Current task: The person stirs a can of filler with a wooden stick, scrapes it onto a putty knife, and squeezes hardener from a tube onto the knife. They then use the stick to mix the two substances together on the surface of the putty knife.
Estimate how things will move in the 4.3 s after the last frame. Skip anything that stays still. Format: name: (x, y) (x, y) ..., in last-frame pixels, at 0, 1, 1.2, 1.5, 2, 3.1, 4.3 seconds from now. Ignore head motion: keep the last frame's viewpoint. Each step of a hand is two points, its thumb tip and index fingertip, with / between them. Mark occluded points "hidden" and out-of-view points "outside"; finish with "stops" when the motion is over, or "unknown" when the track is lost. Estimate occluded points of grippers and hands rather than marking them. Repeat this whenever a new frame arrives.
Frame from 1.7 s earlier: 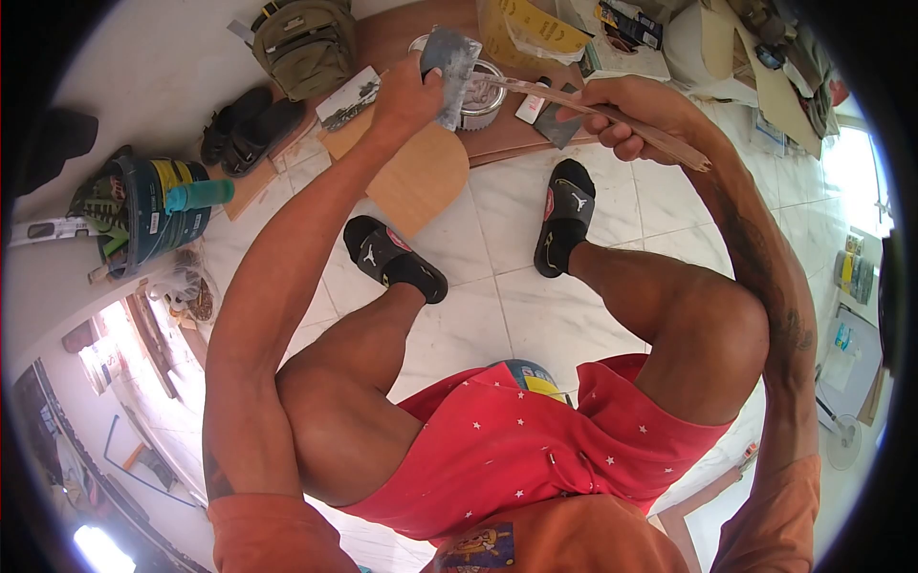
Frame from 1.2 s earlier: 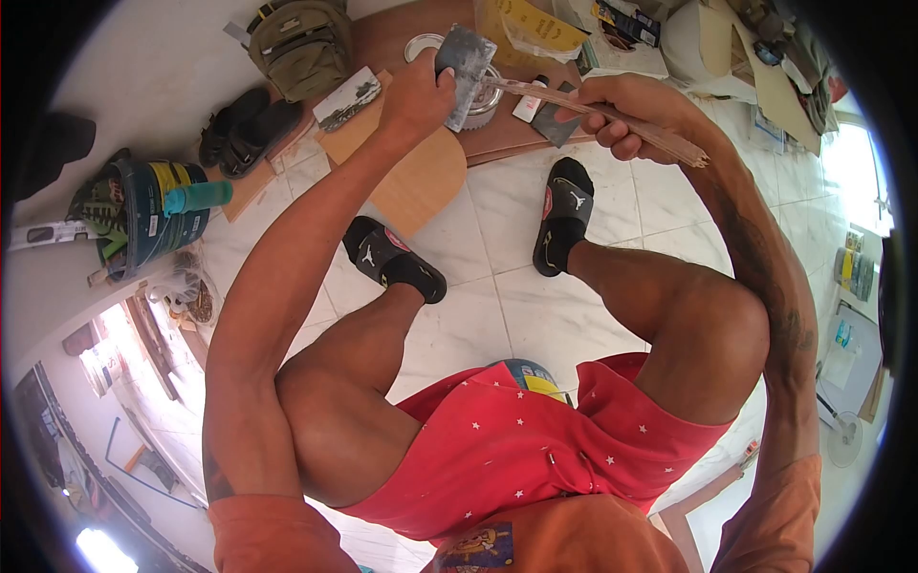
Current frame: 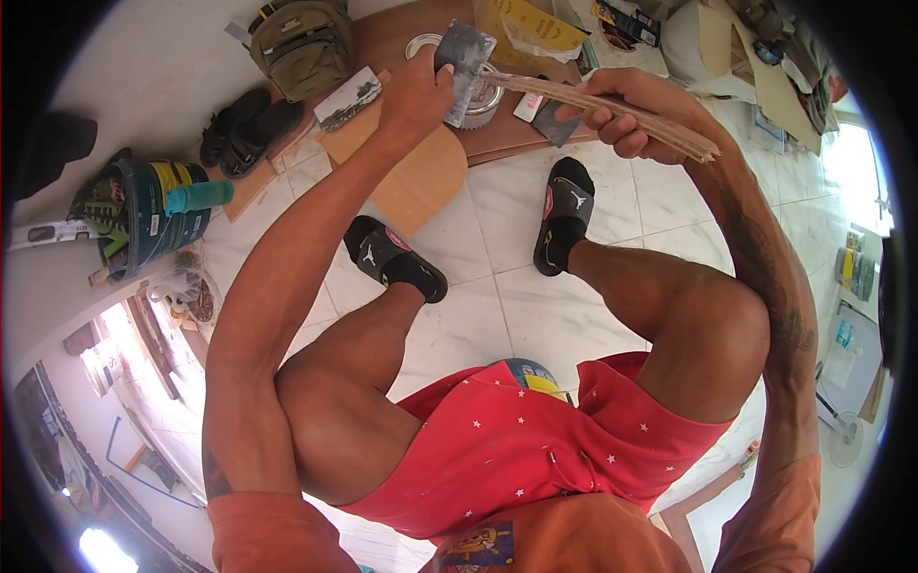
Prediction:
metal putty knife blade: (463, 70) (441, 61) (437, 58) (442, 47) (436, 29) outside outside
wooden stirring stick: (600, 106) (600, 120) (596, 119) (587, 133) (597, 127) (772, 131) (787, 548)
left hand: (451, 67)/(440, 59) (427, 53)/(418, 50) (416, 51)/(425, 57) (418, 37)/(428, 41) (413, 18)/(416, 16) outside outside
right hand: (581, 83)/(566, 116) (591, 115)/(595, 134) (589, 114)/(602, 137) (584, 134)/(589, 155) (598, 133)/(598, 151) (784, 184)/(753, 109) unknown

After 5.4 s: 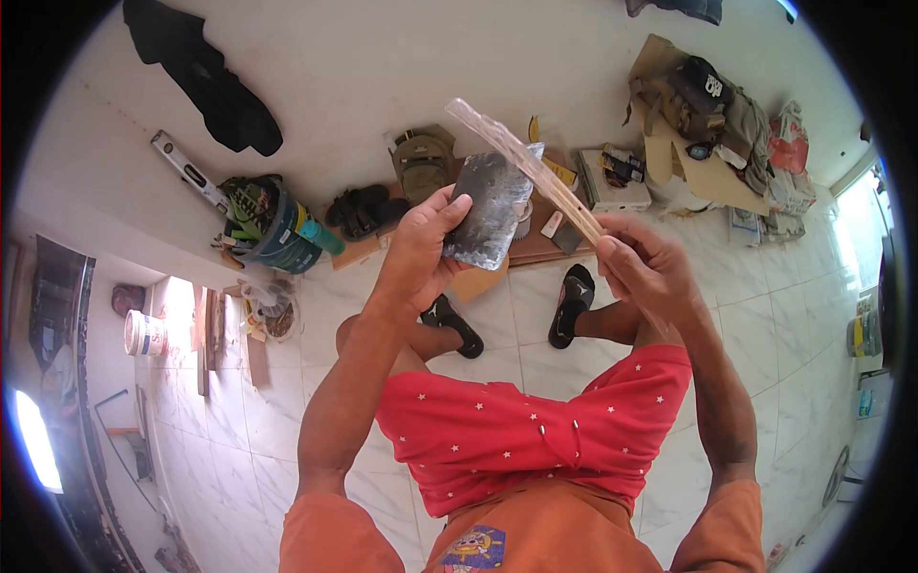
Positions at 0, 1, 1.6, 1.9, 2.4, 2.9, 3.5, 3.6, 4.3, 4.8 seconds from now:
metal putty knife blade: (491, 206) (454, 205) (439, 174) (433, 144) (371, 158) (337, 146) (435, 149) (446, 156) (443, 173) (454, 189)
wooden stirring stick: (567, 202) (617, 243) (588, 259) (611, 245) (609, 220) (589, 260) (598, 204) (597, 208) (602, 244) (592, 225)
left hand: (465, 196)/(481, 187) (429, 200)/(444, 194) (407, 160)/(419, 150) (399, 148)/(406, 124) (319, 168)/(298, 137) (287, 154)/(271, 125) (394, 147)/(415, 129) (407, 152)/(431, 139) (410, 158)/(428, 147) (428, 187)/(446, 186)
right hand: (601, 242)/(588, 226) (670, 276)/(657, 249) (633, 289)/(618, 282) (655, 280)/(635, 273) (692, 309)/(676, 276) (672, 347)/(671, 300) (692, 279)/(688, 235) (688, 283)/(682, 236) (685, 300)/(667, 271) (672, 284)/(654, 248)

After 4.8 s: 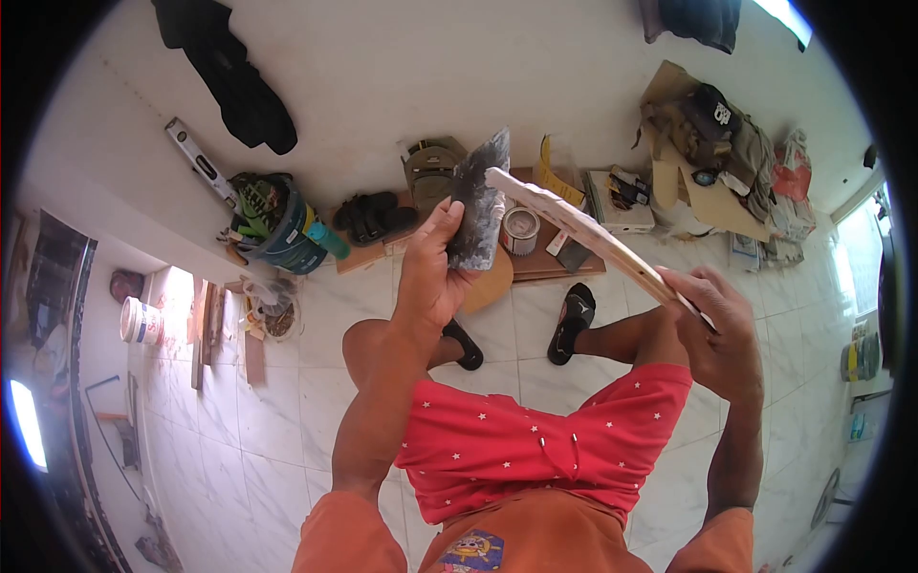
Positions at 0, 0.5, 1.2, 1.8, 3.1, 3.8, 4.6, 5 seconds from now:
metal putty knife blade: (478, 202) (468, 199) (486, 216) (479, 221) (463, 172) (476, 205) (476, 221) (481, 220)
wooden stirring stick: (608, 245) (609, 248) (581, 237) (581, 239) (571, 218) (545, 215) (550, 237) (566, 237)
left hand: (454, 199)/(470, 199) (440, 201)/(460, 207) (460, 217)/(476, 222) (454, 222)/(468, 224) (445, 165)/(450, 163) (463, 198)/(466, 199) (466, 215)/(468, 217) (470, 215)/(472, 217)
right hand: (679, 304)/(665, 269) (655, 317)/(647, 286) (634, 304)/(629, 264) (633, 305)/(630, 266) (594, 223)/(592, 221) (557, 218)/(558, 216) (569, 236)/(569, 242) (579, 242)/(578, 247)

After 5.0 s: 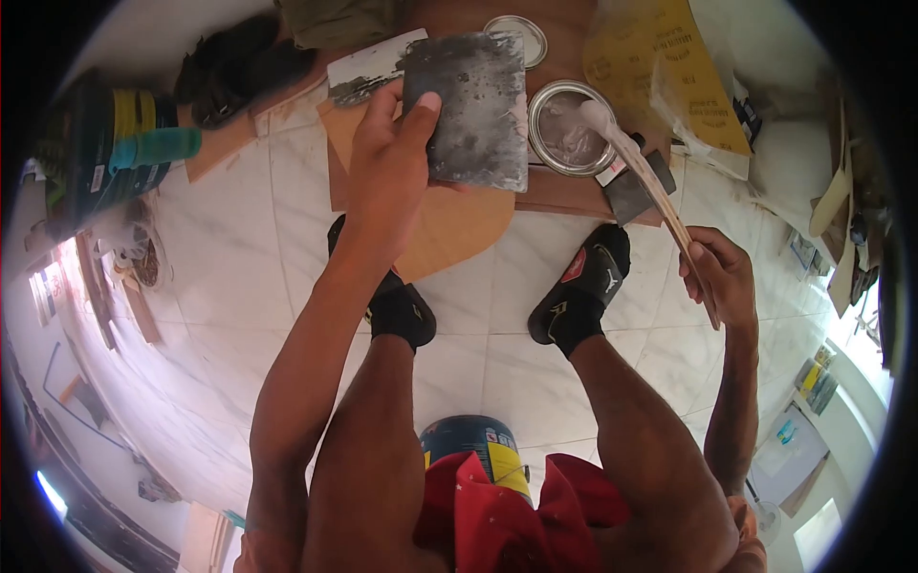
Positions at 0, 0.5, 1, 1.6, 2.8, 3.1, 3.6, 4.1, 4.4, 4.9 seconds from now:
metal putty knife blade: (466, 112) (491, 105) (524, 89) (554, 105) (541, 114) (542, 122) (525, 112) (535, 112) (543, 112) (519, 112)
wooden stirring stick: (663, 199) (713, 205) (737, 205) (689, 195) (702, 185) (718, 184) (700, 184) (700, 196) (692, 196) (702, 187)
left hand: (434, 96)/(436, 90) (462, 85)/(462, 85) (501, 66)/(499, 60) (525, 76)/(530, 77) (497, 82)/(509, 79) (499, 89)/(512, 84) (480, 83)/(495, 84) (489, 86)/(503, 75) (490, 85)/(505, 74) (473, 83)/(491, 79)
right hand: (692, 242)/(678, 236) (736, 267)/(722, 251) (758, 283)/(743, 265) (749, 274)/(747, 241) (767, 265)/(774, 236) (778, 260)/(785, 233) (763, 261)/(769, 229) (761, 275)/(757, 241) (740, 272)/(738, 241) (745, 266)/(748, 232)

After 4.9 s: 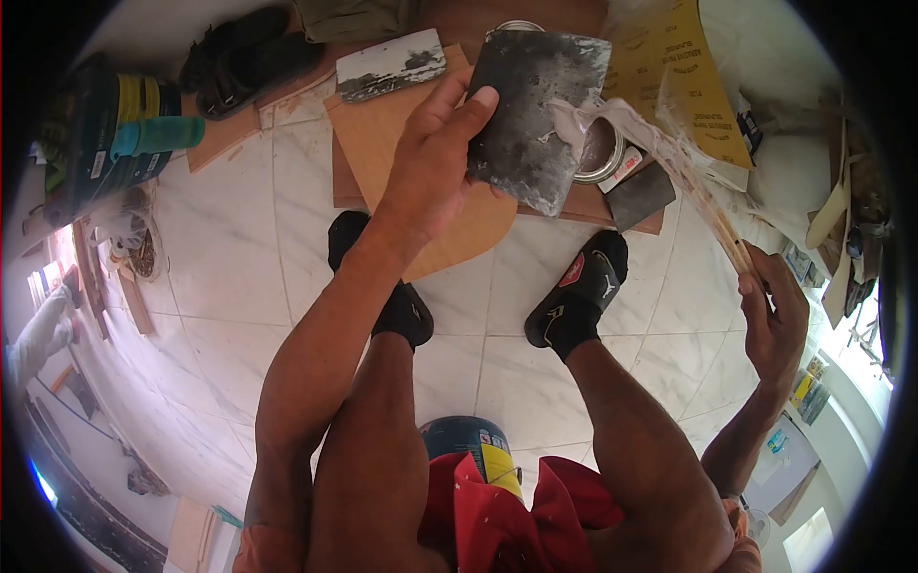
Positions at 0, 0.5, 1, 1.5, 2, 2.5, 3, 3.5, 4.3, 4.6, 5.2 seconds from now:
metal putty knife blade: (532, 117) (540, 117) (529, 115) (530, 106) (532, 117) (547, 118) (540, 116) (549, 131) (507, 109) (428, 89) (337, 106)
wooden stirring stick: (704, 198) (678, 187) (697, 179) (672, 202) (699, 183) (663, 218) (684, 204) (686, 179) (694, 182) (668, 185) (547, 135)
left hand: (489, 86)/(505, 83) (497, 89)/(516, 92) (486, 93)/(506, 87) (482, 83)/(498, 72) (490, 95)/(512, 104) (513, 76)/(528, 85) (505, 87)/(524, 93) (517, 100)/(531, 120) (468, 87)/(487, 97) (391, 88)/(408, 84) (301, 120)/(327, 95)
right hand: (743, 276)/(747, 243) (710, 257)/(714, 231) (725, 262)/(726, 234) (717, 279)/(712, 254) (733, 271)/(734, 242) (702, 279)/(694, 257) (722, 285)/(719, 258) (733, 267)/(736, 234) (742, 269)/(747, 237) (696, 252)/(692, 226) (571, 207)/(568, 173)

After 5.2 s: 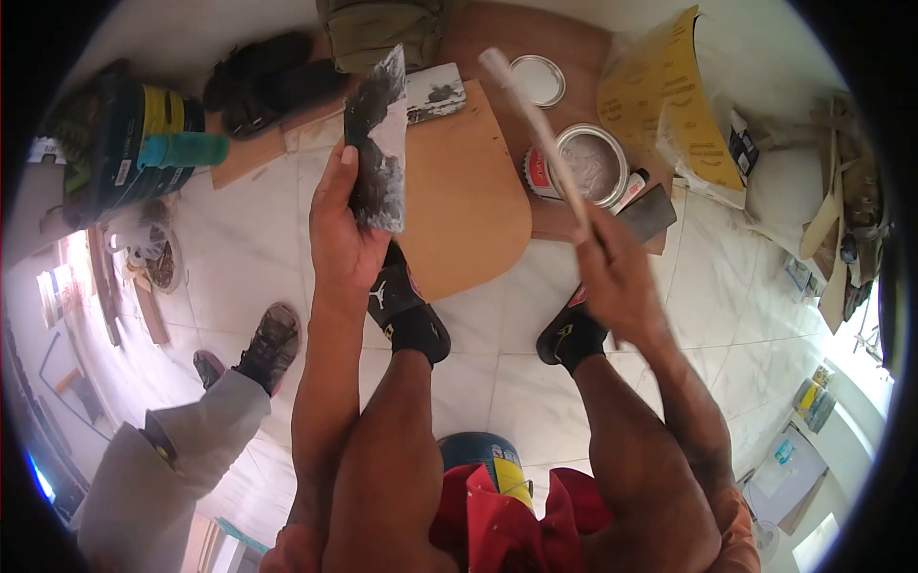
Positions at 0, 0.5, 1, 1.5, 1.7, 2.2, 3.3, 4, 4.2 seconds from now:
metal putty knife blade: (377, 140) (271, 179) (297, 204) (364, 214) (373, 217) (401, 204) (422, 208) stops
wooden stirring stick: (559, 169) (445, 226) (449, 215) (462, 218) stops
round metal can lid: (535, 80) (535, 80) (535, 80) (525, 76) (524, 75) (589, 42) (585, 165) stops
left hand: (346, 152)/(368, 129) (250, 206)/(267, 188) (280, 228)/(292, 207) (333, 222)/(350, 196) (344, 215)/(358, 194) (373, 206)/(388, 180) (392, 210)/(408, 189) (392, 206)/(411, 188) (378, 203)/(402, 187)
right hand: (581, 234)/(578, 204) (463, 243)/(452, 221) (459, 234)/(450, 205) (526, 105)/(513, 60) (528, 101)/(515, 49) (565, 72)/(595, 16) (593, 207)/(619, 146) (621, 185)/(649, 189) (611, 183)/(639, 188)

